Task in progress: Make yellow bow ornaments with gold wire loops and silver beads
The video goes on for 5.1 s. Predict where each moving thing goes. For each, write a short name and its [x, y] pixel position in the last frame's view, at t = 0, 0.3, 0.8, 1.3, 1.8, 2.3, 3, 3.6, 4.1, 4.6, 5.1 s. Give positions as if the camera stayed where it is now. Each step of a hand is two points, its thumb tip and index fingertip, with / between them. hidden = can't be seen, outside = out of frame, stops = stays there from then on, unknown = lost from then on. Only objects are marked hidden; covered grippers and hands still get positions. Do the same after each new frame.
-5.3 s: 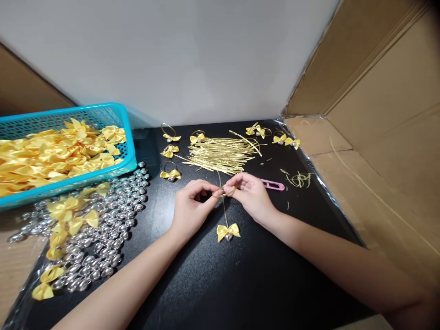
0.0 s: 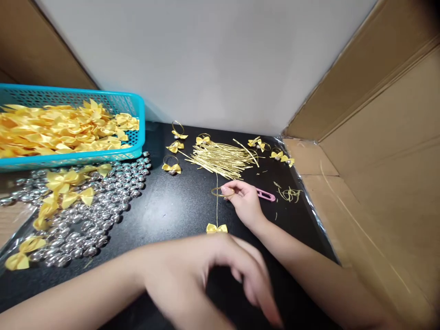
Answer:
yellow bow with silver bead and gold thread: [217, 229] [217, 229] [217, 229] [218, 231] [219, 223] [220, 223] [224, 225] [225, 221] [224, 218] stops
gold wire loop: [222, 192] [229, 191] [228, 220] [232, 218] [230, 225] [224, 233] [228, 231] [229, 228] [227, 225] [229, 228] [230, 228]
left hand: outside/[246, 309] [217, 209]/[205, 217] [220, 207]/[208, 220] [217, 224]/[214, 230] [212, 224]/[209, 217] [214, 225]/[211, 225] [224, 225]/[216, 222] [223, 223]/[215, 216] [227, 223]/[224, 222] [223, 222]/[224, 218] [227, 224]/[227, 221]
right hand: [222, 188]/[223, 190] [228, 190]/[228, 191] [224, 218]/[228, 220] [229, 215]/[231, 219] [229, 220]/[228, 225] [226, 226]/[224, 230] [227, 222]/[225, 225] stops

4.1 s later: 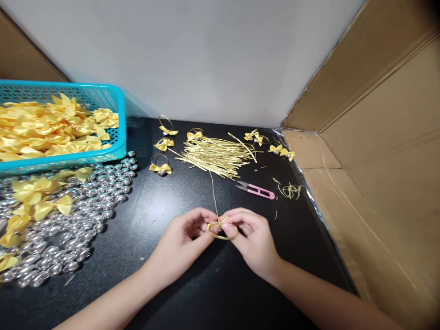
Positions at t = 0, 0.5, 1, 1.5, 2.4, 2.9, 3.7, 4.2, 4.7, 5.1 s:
yellow bow with silver bead and gold thread: [218, 225] [218, 221] [219, 221] [219, 220] [219, 219] [219, 218] [218, 220] [223, 240] [211, 230] [204, 230]
gold wire loop: [223, 230] [225, 233] [226, 233] [224, 232] [223, 231] [221, 229] [217, 227] [219, 253] [209, 231] [205, 228]
left hand: [222, 228]/[220, 226] [219, 227]/[220, 222] [222, 230]/[222, 226] [222, 232]/[221, 225] [222, 230]/[220, 226] [221, 227]/[219, 227] [219, 227]/[215, 230] [226, 242]/[217, 246] [216, 227]/[211, 233] [212, 223]/[208, 225]
right hand: [223, 225]/[221, 228] [223, 224]/[221, 227] [223, 224]/[221, 227] [223, 223]/[221, 226] [224, 223]/[222, 226] [223, 222]/[220, 226] [224, 223]/[223, 225] [215, 182]/[210, 185] [200, 182]/[203, 182] [213, 224]/[206, 231]

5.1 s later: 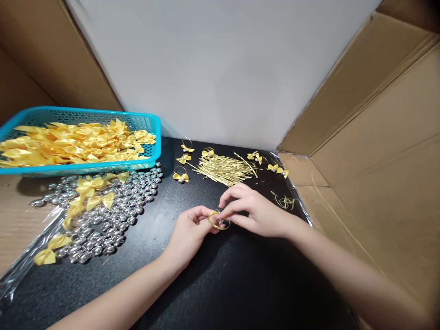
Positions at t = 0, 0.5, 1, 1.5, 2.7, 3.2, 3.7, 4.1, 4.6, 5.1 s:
yellow bow with silver bead and gold thread: [220, 219] [216, 188] [222, 186] [208, 173] [209, 176] [212, 183] [225, 183] [232, 199] [236, 212] [243, 232]
gold wire loop: [219, 221] [219, 201] [227, 198] [207, 182] [200, 181] [201, 187] [213, 189] [216, 201] [222, 218] [235, 237]
left hand: [225, 217]/[220, 221] [212, 197]/[214, 196] [217, 196]/[220, 196] [211, 177]/[205, 180] [208, 179]/[205, 180] [210, 188]/[205, 185] [225, 188]/[222, 187] [237, 203]/[236, 200] [237, 210]/[235, 217] [246, 227]/[243, 237]
right hand: [226, 217]/[220, 222] [216, 218]/[218, 213] [223, 194]/[220, 193] [213, 229]/[214, 238] [245, 249]/[243, 244] [266, 215]/[265, 217] [236, 257]/[237, 258] [236, 233]/[237, 235] [253, 192]/[251, 194] [246, 156]/[250, 156]

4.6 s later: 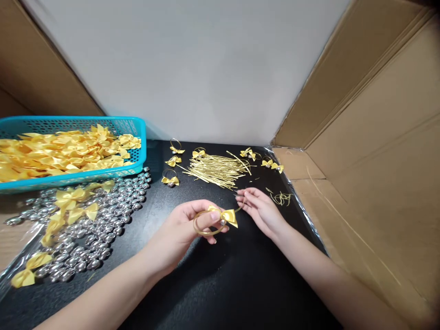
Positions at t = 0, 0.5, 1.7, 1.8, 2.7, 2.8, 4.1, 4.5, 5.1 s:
yellow bow with silver bead and gold thread: [224, 216] [234, 236] [226, 226] [224, 223] [216, 201] [218, 200] [207, 189] [214, 196] [223, 203]
gold wire loop: [209, 224] [226, 243] [221, 228] [218, 225] [214, 211] [216, 213] [200, 193] [207, 200] [219, 215]
left hand: [225, 214]/[224, 221] [236, 231]/[234, 241] [229, 223]/[223, 231] [227, 220]/[221, 227] [217, 204]/[212, 208] [217, 204]/[212, 207] [208, 190]/[205, 192] [216, 194]/[212, 199] [223, 205]/[217, 210]
right hand: [245, 191]/[245, 193] [235, 155]/[240, 155] [217, 162]/[220, 163] [212, 186]/[213, 188] [212, 228]/[219, 210] [207, 223]/[216, 208] [246, 256]/[260, 265] [225, 224]/[226, 223] [228, 218]/[228, 222]

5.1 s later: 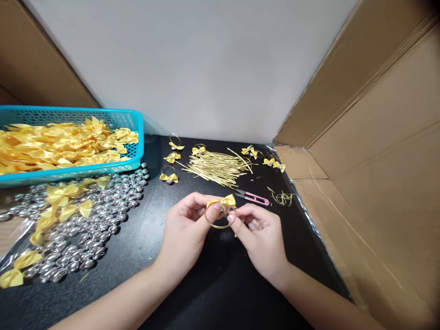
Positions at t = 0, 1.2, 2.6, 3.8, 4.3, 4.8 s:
gold wire loop: [220, 215] [217, 208] [219, 210] [217, 205] stops
left hand: [225, 205]/[218, 210] [226, 203]/[223, 210] [231, 206]/[227, 211] [227, 208]/[230, 207] stops
right hand: [229, 218]/[229, 223] [234, 217]/[232, 221] [236, 217]/[238, 219] stops

